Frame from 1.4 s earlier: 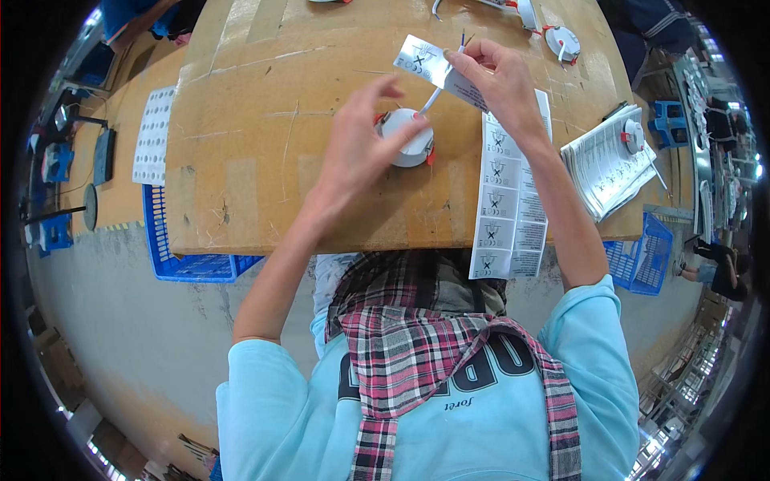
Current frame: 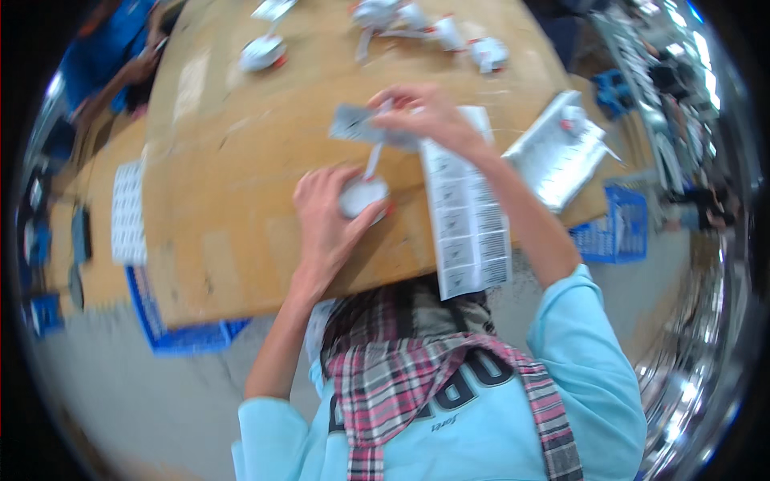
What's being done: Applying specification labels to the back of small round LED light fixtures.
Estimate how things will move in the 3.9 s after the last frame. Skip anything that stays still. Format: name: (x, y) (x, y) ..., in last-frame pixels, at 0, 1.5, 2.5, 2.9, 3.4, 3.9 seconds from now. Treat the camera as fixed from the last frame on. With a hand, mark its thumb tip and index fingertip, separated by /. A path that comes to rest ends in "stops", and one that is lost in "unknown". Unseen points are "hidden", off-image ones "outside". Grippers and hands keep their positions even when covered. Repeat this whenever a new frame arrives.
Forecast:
round white LED light with red clips: (363, 198) (362, 215) (364, 218) (364, 215) (361, 212) (357, 209)
silver specification label: (374, 126) (377, 155) (370, 150) (365, 143) (361, 138) (357, 136)
left hand: (378, 205)/(359, 175) (405, 130)/(426, 134) (369, 125)/(372, 129) (353, 124)/(360, 125) (344, 121)/(350, 127) (339, 117)/(345, 125)
right hand: (376, 119)/(378, 120) (390, 143)/(394, 136) (392, 154)/(404, 141) (385, 141)/(395, 134) (380, 139)/(391, 132) (374, 139)/(386, 129)

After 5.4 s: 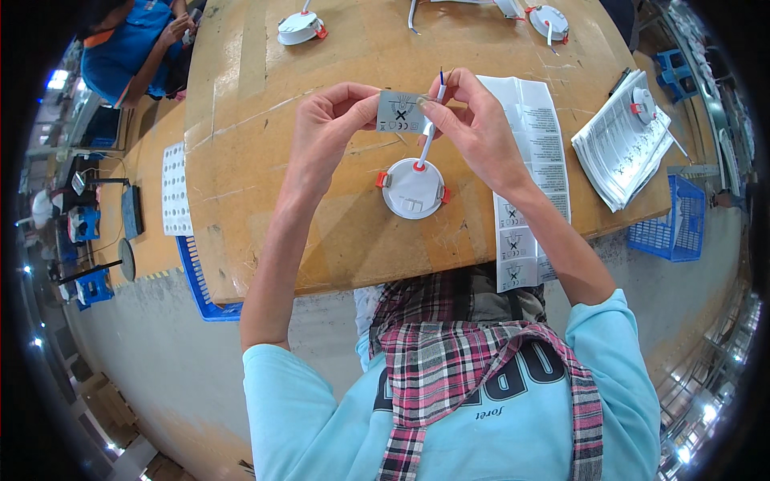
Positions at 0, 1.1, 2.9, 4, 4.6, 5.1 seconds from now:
round white LED light with red clips: (414, 189) (421, 181) (434, 175) (418, 161) (361, 241) (390, 258)
silver specification label: (402, 113) (406, 105) (412, 99) (435, 84) (413, 139) (454, 164)
left hand: (381, 97)/(388, 101) (397, 82)/(404, 87) (407, 99)/(407, 95) (438, 169)/(432, 138) (334, 207)/(357, 196) (358, 220)/(385, 213)
right hand: (426, 106)/(432, 100) (421, 97)/(437, 83) (432, 85)/(426, 90) (453, 81)/(447, 85) (466, 39)/(408, 88) (422, 124)/(428, 140)

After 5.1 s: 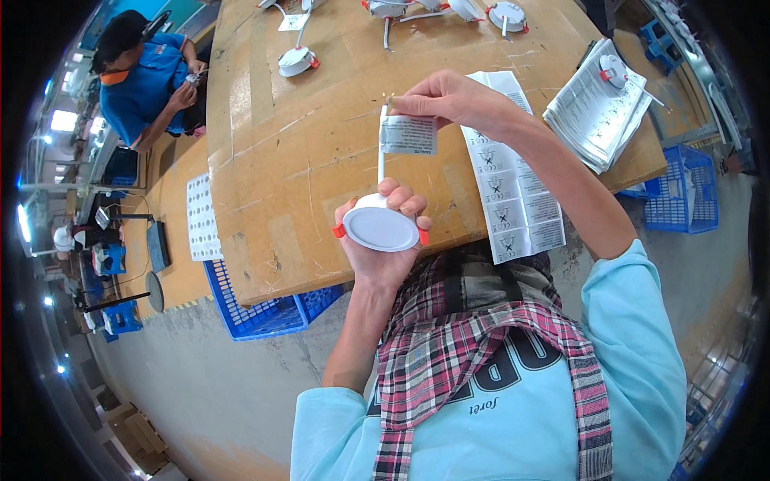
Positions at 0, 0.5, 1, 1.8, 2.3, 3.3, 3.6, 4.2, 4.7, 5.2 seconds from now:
round white LED light with red clips: (380, 226) (416, 234) (371, 224) (301, 82) stops
silver specification label: (409, 135) (465, 142) (410, 129) (281, 39) stops
round white LED light with red clips: outside outside outside outside outside outside (374, 62) (406, 141) (416, 177) (390, 165)
left hand: (353, 200)/(374, 192) (381, 204)/(406, 188) (343, 197)/(354, 185) (385, 108)/(364, 88) (386, 104)/(373, 87) outside (370, 59)/(353, 52) (403, 141)/(360, 125) (422, 178)/(411, 157) (398, 161)/(383, 143)
right hand: (393, 117)/(404, 132) (443, 147)/(434, 148) (486, 130)/(468, 128) (507, 100)/(498, 93) (505, 105)/(496, 97) (506, 108)/(497, 99) (474, 104)/(467, 83) (441, 84)/(427, 94) (422, 82)/(409, 95) (485, 27)/(475, 36)

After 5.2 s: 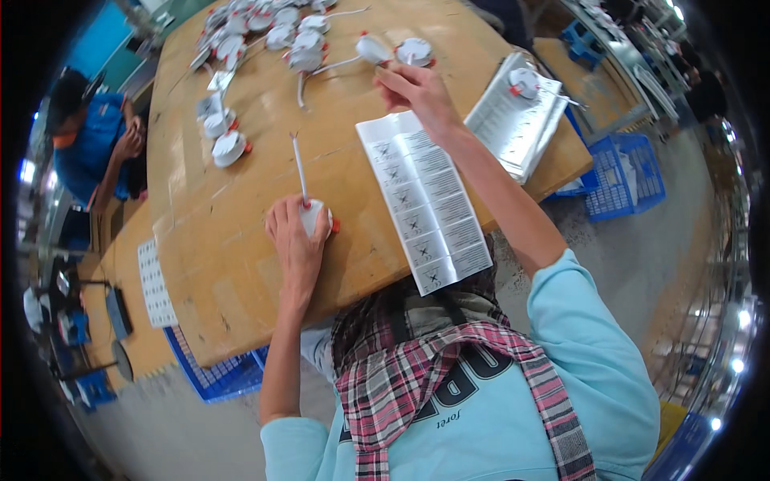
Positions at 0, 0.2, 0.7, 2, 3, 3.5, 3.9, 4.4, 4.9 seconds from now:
round white LED light with red clips: (314, 220) (300, 219) (293, 224) (297, 226) (272, 212) stops
silver specification label: (401, 146) (401, 146) (401, 146) (401, 146) (401, 146) (376, 157) (375, 166) stops
long white backing sheet of labels: (423, 202) (423, 202) (411, 208) (413, 197) (408, 211) (403, 210) (398, 217) stops
left hand: (320, 215)/(305, 201) (302, 205)/(282, 191) (357, 164)/(338, 138) (307, 226)/(301, 211) (348, 151)/(349, 157) (343, 144)/(349, 142) (341, 149)/(343, 144) stops
right hand: (384, 74)/(377, 84) (396, 123)/(394, 127) (396, 152)/(394, 146) (280, 132)/(276, 142) (392, 152)/(389, 147) (377, 158)/(375, 149) (363, 160)/(365, 150) (364, 157)/(369, 148) (368, 159)/(374, 148)

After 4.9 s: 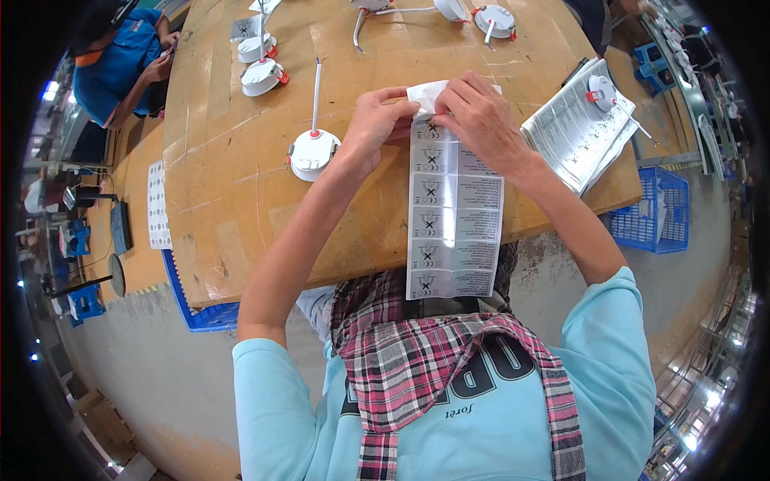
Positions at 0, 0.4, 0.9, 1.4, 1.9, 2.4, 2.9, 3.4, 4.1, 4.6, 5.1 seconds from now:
round white LED light with red clips: (314, 155) (314, 155) (314, 155) (314, 155) (319, 151) (306, 149) (331, 165) (338, 178) (345, 201) stops
silver specification label: (446, 129) (449, 127) (451, 128) (594, 92) (492, 105) (396, 133) (401, 113) (357, 130) (386, 133) (363, 130) (359, 126)
long white backing sheet of labels: (455, 192) (462, 191) (463, 192) (466, 173) (463, 210) stops
left hand: (414, 104)/(415, 97) (413, 101)/(417, 97) (416, 103)/(414, 95) (402, 100)/(393, 80) (347, 149)/(320, 116) (361, 144)/(364, 136) (353, 186)/(319, 151) (318, 146)/(306, 130) (341, 201)/(309, 152) (324, 132)/(326, 135) (321, 124)/(323, 131)
right hand: (438, 120)/(450, 111) (441, 125)/(441, 111) (442, 123)/(447, 116) (625, 82)/(614, 68) (490, 68)/(484, 63) (397, 113)/(395, 92) (401, 104)/(406, 105) (359, 114)/(364, 108) (382, 125)/(389, 122) (364, 121)/(368, 115) (364, 114)/(364, 104)

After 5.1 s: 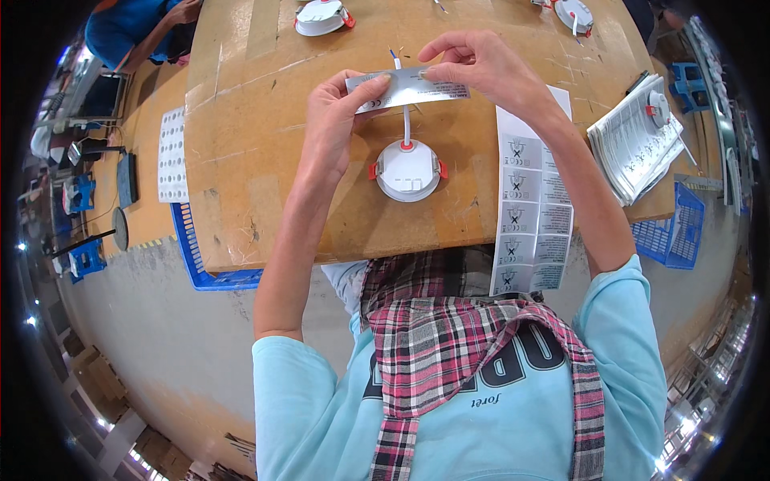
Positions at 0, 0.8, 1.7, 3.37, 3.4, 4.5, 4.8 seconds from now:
silver specification label: (408, 88) (403, 87) (421, 77) (424, 80) (425, 79) (400, 78) (403, 77)
left hand: (381, 78)/(380, 86) (377, 76)/(379, 83) (431, 168)/(402, 123) (381, 62)/(395, 51) (396, 61)/(411, 52) (400, 68)/(412, 62) (391, 67)/(400, 64)
right hand: (430, 75)/(428, 65) (428, 75)/(428, 65) (407, 78)/(423, 77) (427, 70)/(432, 70) stops

